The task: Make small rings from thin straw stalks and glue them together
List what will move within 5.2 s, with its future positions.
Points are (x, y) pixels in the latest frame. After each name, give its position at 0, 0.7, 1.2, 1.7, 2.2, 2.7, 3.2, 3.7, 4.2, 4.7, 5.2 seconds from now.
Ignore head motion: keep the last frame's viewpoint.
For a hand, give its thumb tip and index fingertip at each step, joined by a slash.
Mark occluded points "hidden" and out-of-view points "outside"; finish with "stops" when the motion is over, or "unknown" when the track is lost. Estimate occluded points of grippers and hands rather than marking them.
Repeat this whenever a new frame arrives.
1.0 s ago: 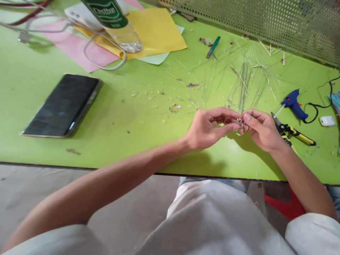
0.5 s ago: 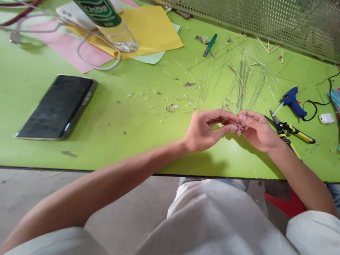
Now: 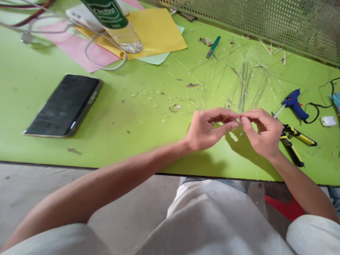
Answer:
left hand: (241, 126)/(240, 118) (240, 124)/(239, 115) (239, 125)/(239, 118) (240, 125)/(243, 121) (237, 123)/(243, 119) (237, 121)/(241, 115) (242, 121)/(235, 113) (244, 126)/(232, 116) (243, 131)/(237, 117) stops
right hand: (242, 119)/(237, 120) (239, 120)/(234, 116) (236, 120)/(234, 120) (241, 121)/(235, 120) (240, 119)/(236, 119) (239, 119)/(235, 117) (236, 118)/(242, 113) (238, 119)/(241, 117) (239, 125)/(239, 122) (241, 124)/(240, 122) (243, 123)/(243, 120)

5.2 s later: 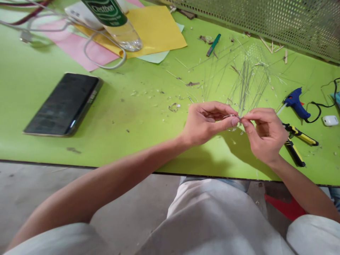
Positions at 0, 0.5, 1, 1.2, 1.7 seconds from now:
small cluster of straw rings: (235, 121) (235, 115) stops
left hand: (246, 124)/(236, 118) (237, 111)/(231, 107) (241, 112)/(233, 112) (240, 110)/(233, 111) (241, 112)/(231, 112)
right hand: (243, 122)/(243, 119) (236, 118)/(237, 111) (241, 115)/(238, 113) (241, 116)/(239, 110) (242, 120)/(242, 107)

